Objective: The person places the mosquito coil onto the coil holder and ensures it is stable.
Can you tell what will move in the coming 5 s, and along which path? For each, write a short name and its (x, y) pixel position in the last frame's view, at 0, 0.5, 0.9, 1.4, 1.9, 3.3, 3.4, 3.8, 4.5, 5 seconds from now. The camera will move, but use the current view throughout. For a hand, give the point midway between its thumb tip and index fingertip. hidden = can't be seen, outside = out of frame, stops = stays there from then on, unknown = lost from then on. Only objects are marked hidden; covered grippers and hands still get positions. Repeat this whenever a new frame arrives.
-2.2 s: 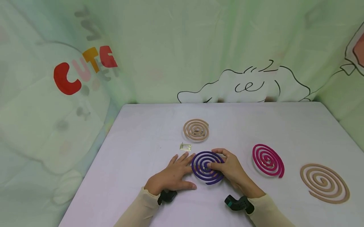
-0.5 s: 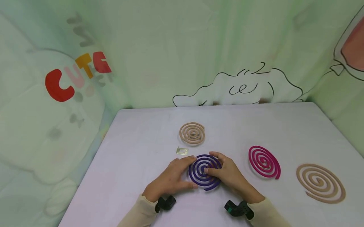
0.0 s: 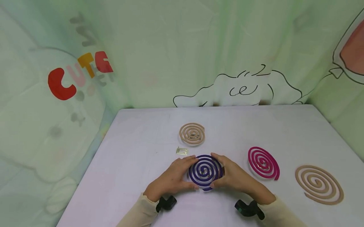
purple mosquito coil on its stand: (205, 172) (205, 173) (206, 170) (207, 166) (212, 162) (224, 146) (225, 145) (228, 140) (231, 136) (232, 134)
left hand: (206, 172) (207, 174) (207, 172) (209, 167) (214, 163) (227, 148) (227, 147) (231, 143) (234, 138) (236, 136)
right hand: (218, 169) (219, 172) (220, 171) (222, 168) (228, 163) (238, 147) (238, 146) (244, 140) (245, 135) (247, 132)

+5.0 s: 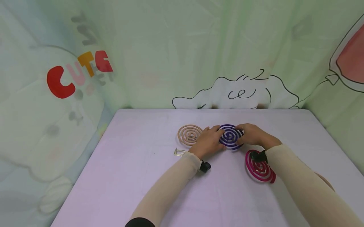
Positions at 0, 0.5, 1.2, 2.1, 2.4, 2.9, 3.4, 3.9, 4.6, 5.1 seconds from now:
tan mosquito coil: (325, 180) (325, 180) (325, 180) (325, 180) (325, 180) (325, 180) (325, 180) (316, 192) (313, 194) (311, 198)
left hand: (233, 138) (234, 138) (235, 138) (230, 136) (218, 135) (200, 139) (188, 149) (187, 153) (186, 154) (187, 156)
right hand: (244, 135) (245, 135) (245, 133) (259, 127) (272, 132) (295, 149) (307, 161) (307, 172) (309, 181) (311, 183)

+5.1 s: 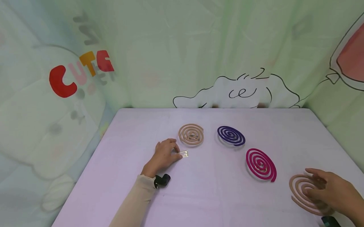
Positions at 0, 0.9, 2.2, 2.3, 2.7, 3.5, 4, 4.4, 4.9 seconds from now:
tan mosquito coil: (311, 193) (305, 199) (284, 203) (282, 202) (269, 200) (251, 203) (243, 198) (236, 196) (230, 194)
small gold metal coil holder: (183, 154) (187, 157) (190, 161) (190, 161) (194, 162) (198, 165) stops
left hand: (188, 155) (192, 161) (197, 165) (198, 165) (199, 164) (201, 164) (201, 171) stops
right hand: (312, 181) (313, 185) (302, 192) (300, 192) (288, 193) (270, 194) (257, 187) (250, 186) (243, 183)

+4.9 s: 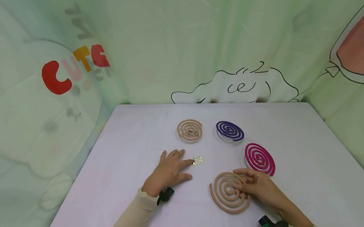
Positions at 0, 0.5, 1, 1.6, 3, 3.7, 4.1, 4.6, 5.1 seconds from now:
tan mosquito coil: (230, 192) (225, 183) (219, 177) (212, 166) (206, 162) (205, 161) (204, 161) (203, 162) (200, 160)
right hand: (242, 177) (237, 171) (232, 166) (226, 157) (221, 153) (219, 152) (218, 153) (217, 153) (214, 152)

